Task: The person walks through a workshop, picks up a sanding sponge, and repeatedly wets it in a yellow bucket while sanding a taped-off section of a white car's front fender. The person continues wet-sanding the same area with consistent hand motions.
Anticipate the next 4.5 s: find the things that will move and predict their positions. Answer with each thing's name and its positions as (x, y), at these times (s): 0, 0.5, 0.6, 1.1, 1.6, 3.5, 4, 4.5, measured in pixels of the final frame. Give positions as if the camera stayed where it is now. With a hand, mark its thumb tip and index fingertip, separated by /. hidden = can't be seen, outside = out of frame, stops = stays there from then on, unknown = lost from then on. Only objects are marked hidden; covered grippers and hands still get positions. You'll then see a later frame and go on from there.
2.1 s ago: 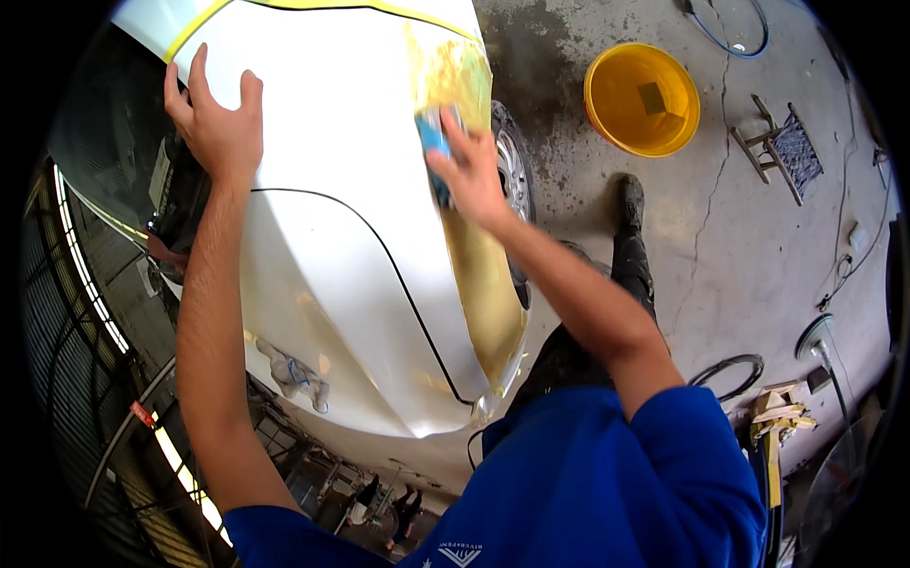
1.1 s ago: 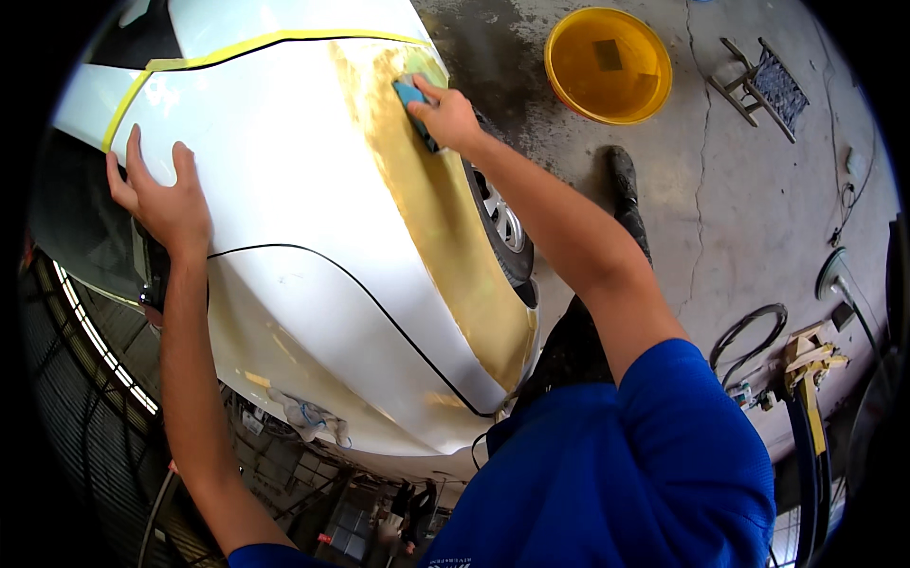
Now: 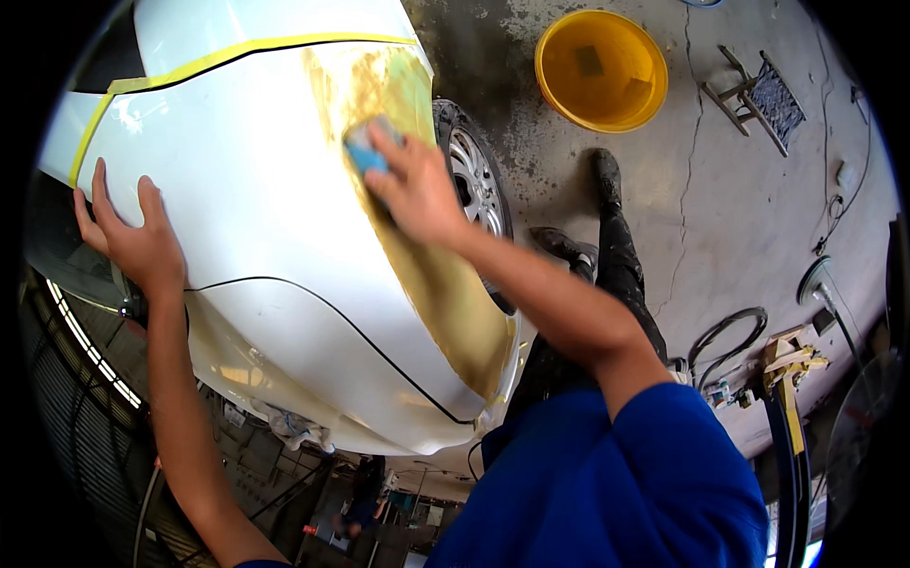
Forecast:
blue sanding block wrapped in sandpaper: (373, 153) (386, 101) (404, 80) (399, 151) (393, 92) (417, 136) (414, 91) (407, 133)
right hand: (378, 170)/(381, 129) (381, 97)/(403, 69) (388, 84)/(408, 58) (392, 141)/(406, 106) (390, 94)/(401, 62) (417, 133)/(418, 99) (412, 111)/(415, 78) (406, 140)/(407, 104)

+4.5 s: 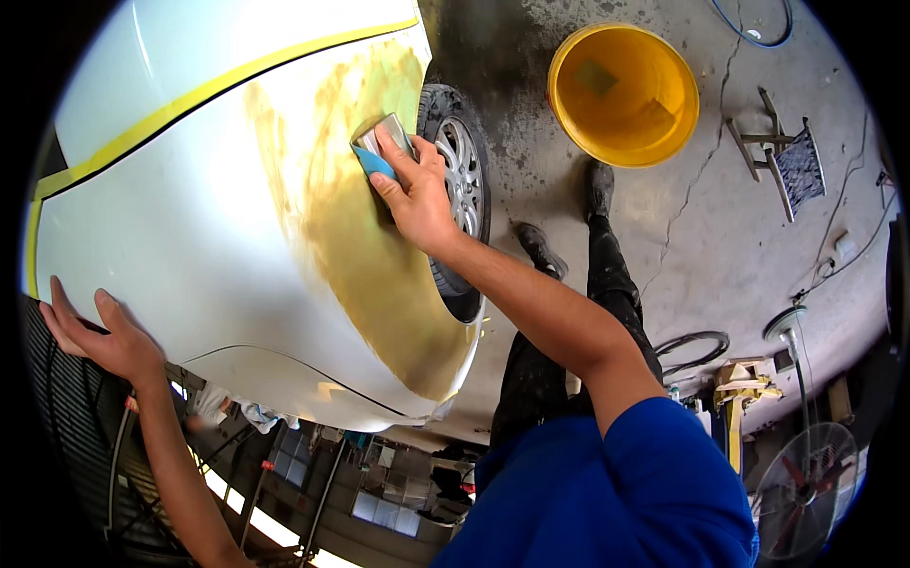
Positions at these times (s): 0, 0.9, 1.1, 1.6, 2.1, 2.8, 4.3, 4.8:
blue sanding block wrapped in sandpaper: (382, 156) (331, 179) (361, 75) (379, 88) (334, 220) (352, 242) (361, 216) (336, 213)
left hand: (98, 279)/(58, 270) (103, 275)/(62, 263) (103, 265)/(59, 257) (102, 259)/(59, 259) (105, 257)/(62, 254) unknown
right hand: (380, 165)/(386, 120) (328, 190)/(344, 136) (338, 102)/(370, 55) (358, 103)/(381, 59) (328, 230)/(334, 179) (346, 251)/(348, 211) (357, 235)/(363, 191) (335, 240)/(338, 196)

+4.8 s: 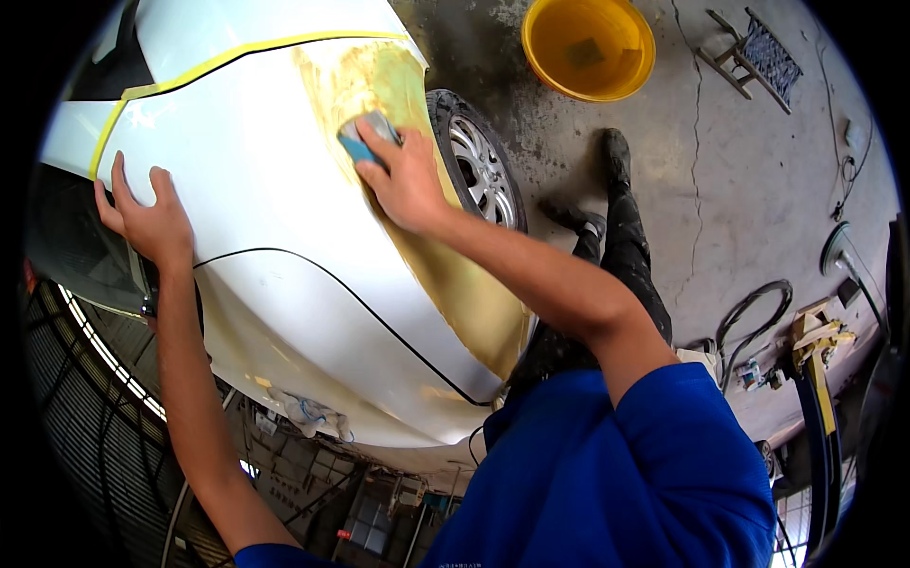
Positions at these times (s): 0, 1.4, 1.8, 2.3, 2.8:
blue sanding block wrapped in sandpaper: (365, 145) (380, 167) (370, 134) (387, 174) (385, 153)
right hand: (367, 170)/(366, 130) (379, 177)/(378, 137) (366, 158)/(364, 116) (388, 197)/(386, 155) (385, 167)/(388, 129)

